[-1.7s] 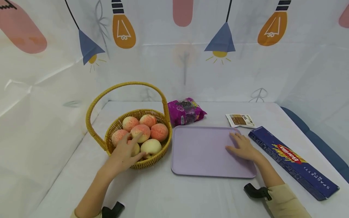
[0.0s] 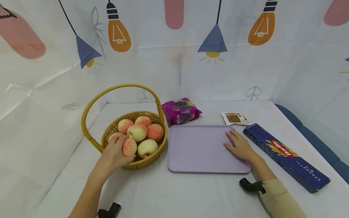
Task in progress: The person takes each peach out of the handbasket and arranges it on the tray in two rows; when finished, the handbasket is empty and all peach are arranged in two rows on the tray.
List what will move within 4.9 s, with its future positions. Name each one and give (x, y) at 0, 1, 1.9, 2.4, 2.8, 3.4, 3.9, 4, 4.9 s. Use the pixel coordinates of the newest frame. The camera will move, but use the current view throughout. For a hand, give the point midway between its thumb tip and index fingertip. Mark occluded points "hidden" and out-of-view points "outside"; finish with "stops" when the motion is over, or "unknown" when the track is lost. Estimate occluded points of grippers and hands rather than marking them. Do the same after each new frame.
pink and yellow peach: (129, 147) (126, 146) (129, 146) (139, 139) (152, 134) (176, 130) (194, 131) (197, 131) (216, 127)
left hand: (129, 148) (132, 151) (133, 150) (145, 145) (158, 139) (183, 135) (201, 136) (205, 136) (223, 131)

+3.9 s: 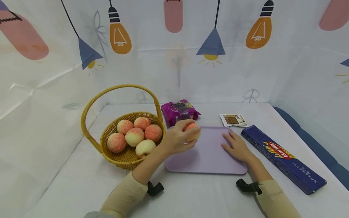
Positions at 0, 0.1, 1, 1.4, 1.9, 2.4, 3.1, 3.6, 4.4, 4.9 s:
pink and yellow peach: (191, 131) (195, 131) (213, 128) (217, 129) (216, 131) (220, 132) (220, 132) (217, 131) stops
left hand: (198, 137) (203, 136) (220, 132) (224, 132) (223, 132) (226, 133) (226, 131) (219, 129) (193, 128) (161, 128)

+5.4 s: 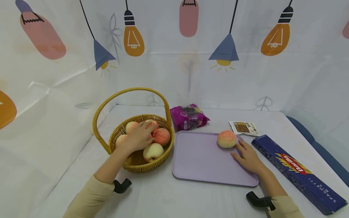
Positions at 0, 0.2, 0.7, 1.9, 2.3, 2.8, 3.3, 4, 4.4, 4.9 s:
pink and yellow peach: (143, 139) (143, 139) (145, 138) (146, 138) (146, 138) (146, 139) (145, 139) (145, 133) (150, 128) (161, 128)
left hand: (155, 133) (151, 133) (150, 139) (146, 145) (148, 145) (149, 145) (148, 147) (148, 138) (153, 133) (164, 133)

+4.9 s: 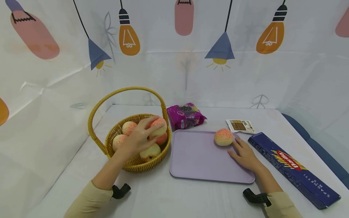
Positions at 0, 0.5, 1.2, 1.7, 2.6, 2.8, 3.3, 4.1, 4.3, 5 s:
pink and yellow peach: (158, 127) (174, 127) (194, 134) (205, 136) stops
left hand: (161, 132) (177, 134) (200, 141) (211, 142) (212, 139) (212, 139) (212, 138) (211, 139) (210, 139) (206, 142)

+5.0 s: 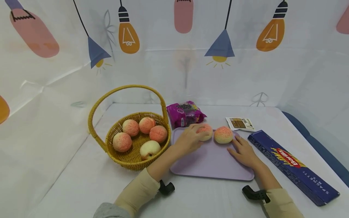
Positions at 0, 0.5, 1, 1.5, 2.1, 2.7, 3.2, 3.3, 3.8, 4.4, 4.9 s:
pale cream peach: (150, 150) (150, 150) (150, 150) (150, 150) (150, 150) (147, 152) (148, 152) (148, 152) (148, 151) (149, 147) (151, 142)
left hand: (206, 140) (189, 134) (171, 133) (156, 137) (152, 145) (152, 153) (153, 154) (153, 154) (154, 154) (154, 152) (156, 147)

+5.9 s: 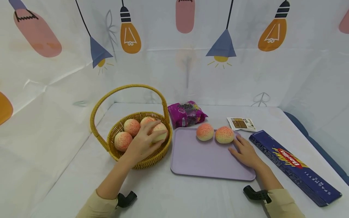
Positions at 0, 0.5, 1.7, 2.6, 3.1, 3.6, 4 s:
pale cream peach: (159, 133) (173, 131) (192, 129) (188, 129) (190, 129) (189, 130) hidden
left hand: (164, 138) (179, 138) (199, 134) (195, 130) stops

